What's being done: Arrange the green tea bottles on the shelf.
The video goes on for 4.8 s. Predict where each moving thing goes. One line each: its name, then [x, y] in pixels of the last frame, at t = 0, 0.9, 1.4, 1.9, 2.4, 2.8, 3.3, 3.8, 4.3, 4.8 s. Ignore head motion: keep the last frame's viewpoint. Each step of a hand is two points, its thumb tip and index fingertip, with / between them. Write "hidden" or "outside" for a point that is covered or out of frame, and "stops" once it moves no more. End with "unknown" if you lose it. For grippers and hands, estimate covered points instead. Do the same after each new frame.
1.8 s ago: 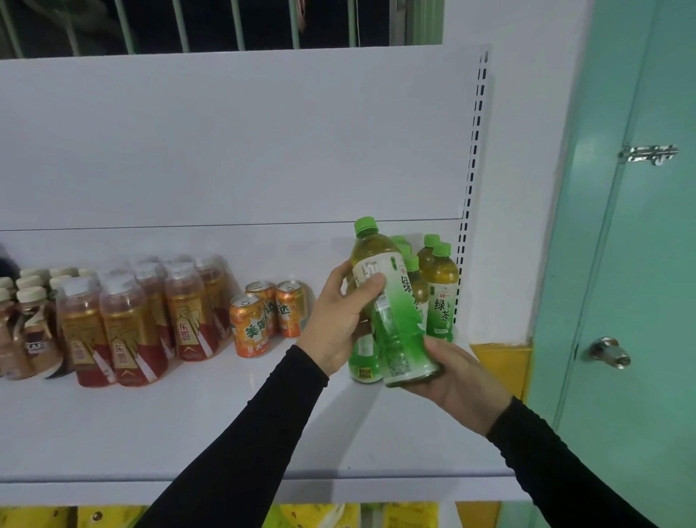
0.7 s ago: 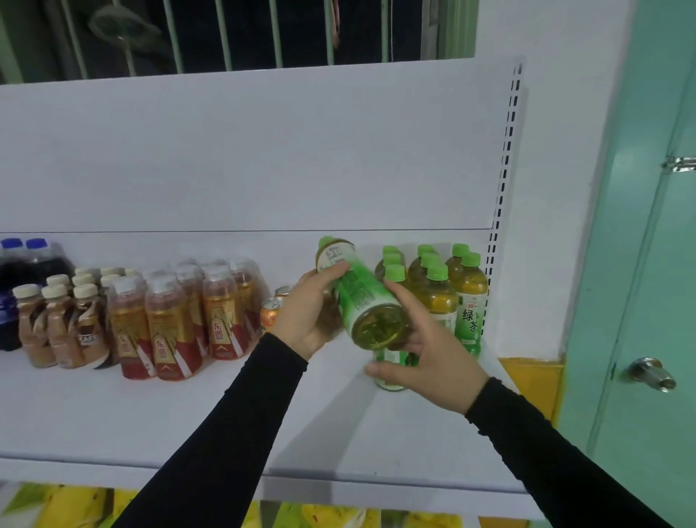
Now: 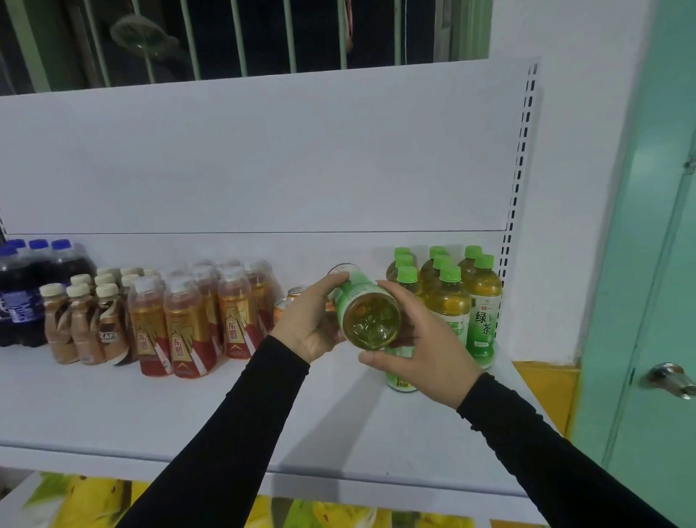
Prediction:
green tea bottle with green cap: [363, 308] [449, 319] [495, 341] [646, 415] outside hidden outside outside outside outside
left hand: [353, 277]/[356, 286] [452, 288]/[443, 258] [477, 325]/[481, 290] [589, 363]/[583, 342] outside unknown
right hand: [357, 357]/[373, 283] [432, 373]/[458, 321] [486, 385]/[507, 341] outside unknown

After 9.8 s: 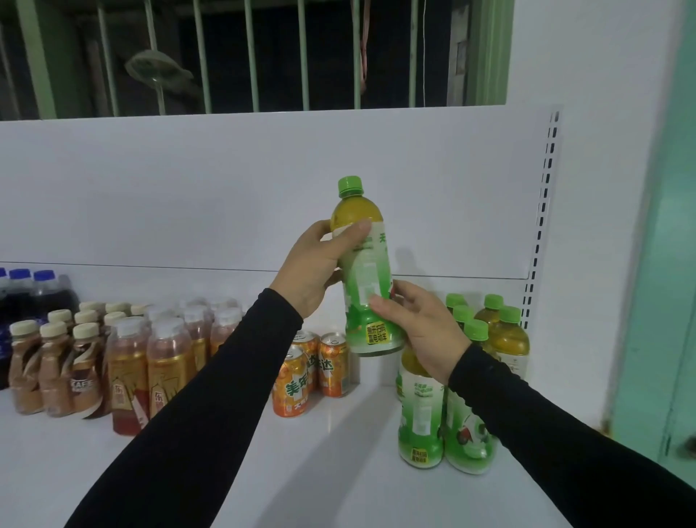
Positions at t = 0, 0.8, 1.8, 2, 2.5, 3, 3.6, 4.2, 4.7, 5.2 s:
green tea bottle with green cap: [364, 270] [362, 277] [341, 281] [344, 285] [347, 276] [340, 277] [336, 283] [338, 289] [328, 284] [311, 303]
left hand: [365, 227]/[357, 231] [349, 233]/[351, 236] [342, 234]/[324, 232] [345, 239]/[337, 239] [326, 219]/[333, 231] [361, 265]/[333, 238] [333, 250]/[328, 266] [336, 260]/[336, 266] [343, 302]/[329, 237] [326, 302]/[330, 265]
right hand: [369, 302]/[364, 287] [374, 301]/[357, 297] [353, 308]/[347, 302] [367, 303]/[344, 309] [361, 311]/[347, 306] [353, 306]/[349, 294] [331, 321]/[349, 253] [335, 333]/[356, 261] [320, 325]/[336, 287] [316, 334]/[335, 290]

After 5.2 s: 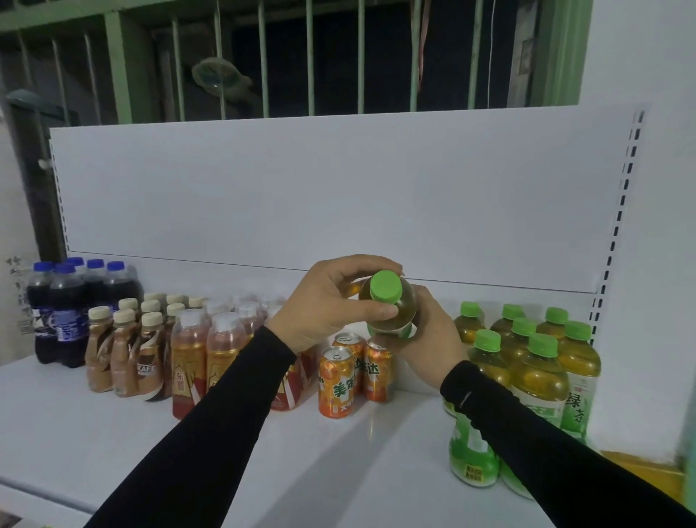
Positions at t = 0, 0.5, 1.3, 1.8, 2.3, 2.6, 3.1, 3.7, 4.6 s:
green tea bottle with green cap: [388, 307] [401, 315] [486, 334] [503, 315] stops
green tea bottle with green cap: [510, 319] [510, 319] [510, 319] [510, 319] [524, 326] [525, 316] [545, 240] [583, 266] [541, 270]
left hand: [394, 306]/[396, 269] [403, 261]/[403, 241] [477, 329]/[478, 315] [498, 315]/[495, 302] [533, 330]/[529, 322] [546, 285]/[532, 273] [536, 162]/[528, 151] [560, 191]/[563, 202] [539, 232]/[515, 224]
right hand: [372, 338]/[392, 294] [389, 334]/[404, 301] [536, 333]/[537, 314] [541, 336]/[538, 313] [575, 339]/[577, 313] [585, 331]/[587, 311] [566, 302]/[584, 268] [596, 306]/[563, 296] [567, 302]/[523, 305]

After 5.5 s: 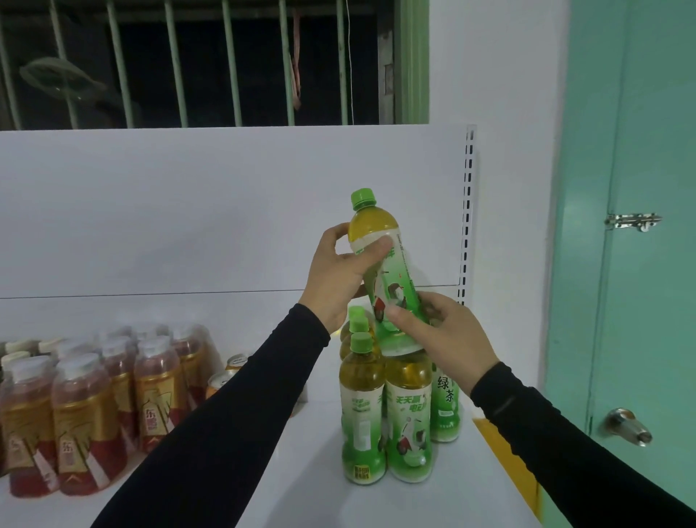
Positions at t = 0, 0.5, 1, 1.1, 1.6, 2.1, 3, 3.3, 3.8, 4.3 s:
green tea bottle with green cap: [385, 274] [384, 282] [388, 284] [386, 281] [396, 267] [368, 269] [361, 280] [409, 274] [492, 318] [518, 339]
left hand: [387, 239]/[360, 226] [382, 238]/[365, 239] [383, 237]/[371, 235] [385, 235]/[364, 230] [401, 244]/[368, 225] [371, 244]/[355, 241] [358, 248]/[358, 259] [416, 272]/[385, 236] [490, 287]/[486, 258] [514, 329]/[516, 299]
right hand: [388, 306]/[391, 300] [404, 303]/[388, 306] [414, 306]/[386, 312] [406, 305]/[388, 305] [418, 292]/[396, 296] [379, 339]/[394, 268] [366, 307]/[382, 249] [406, 295]/[405, 272] [476, 364]/[488, 319] [497, 371]/[510, 332]

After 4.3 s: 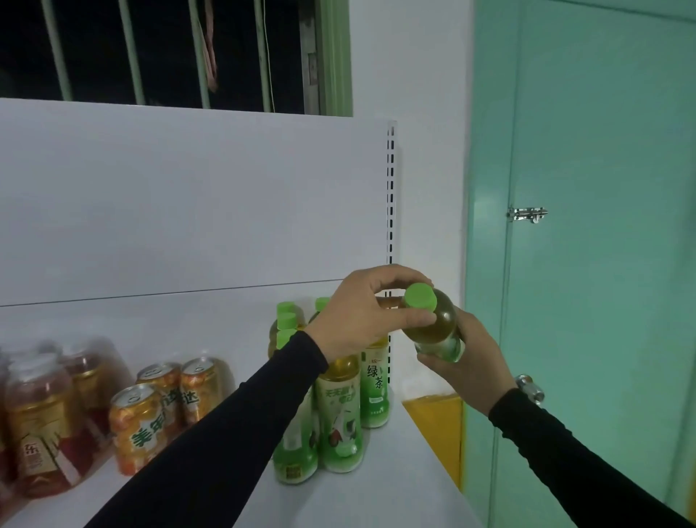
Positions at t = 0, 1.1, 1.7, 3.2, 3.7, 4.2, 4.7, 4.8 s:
green tea bottle with green cap: [433, 323] [319, 277] [327, 317] hidden [332, 311] stops
green tea bottle with green cap: [374, 377] [374, 377] [374, 377] [411, 346] [433, 363] [444, 387] [456, 402] [457, 403]
left hand: [428, 314]/[429, 286] [319, 219]/[313, 228] [341, 312]/[325, 311] [405, 282]/[397, 268] [424, 311]/[413, 303] [447, 357]/[422, 335] [439, 362]/[424, 347] [445, 366]/[421, 344]
right hand: [418, 354]/[428, 317] [352, 322]/[361, 294] [353, 329]/[361, 296] [393, 390]/[403, 358] [431, 401]/[410, 385] [433, 432]/[436, 398] [467, 416]/[443, 424] [456, 416]/[443, 423]

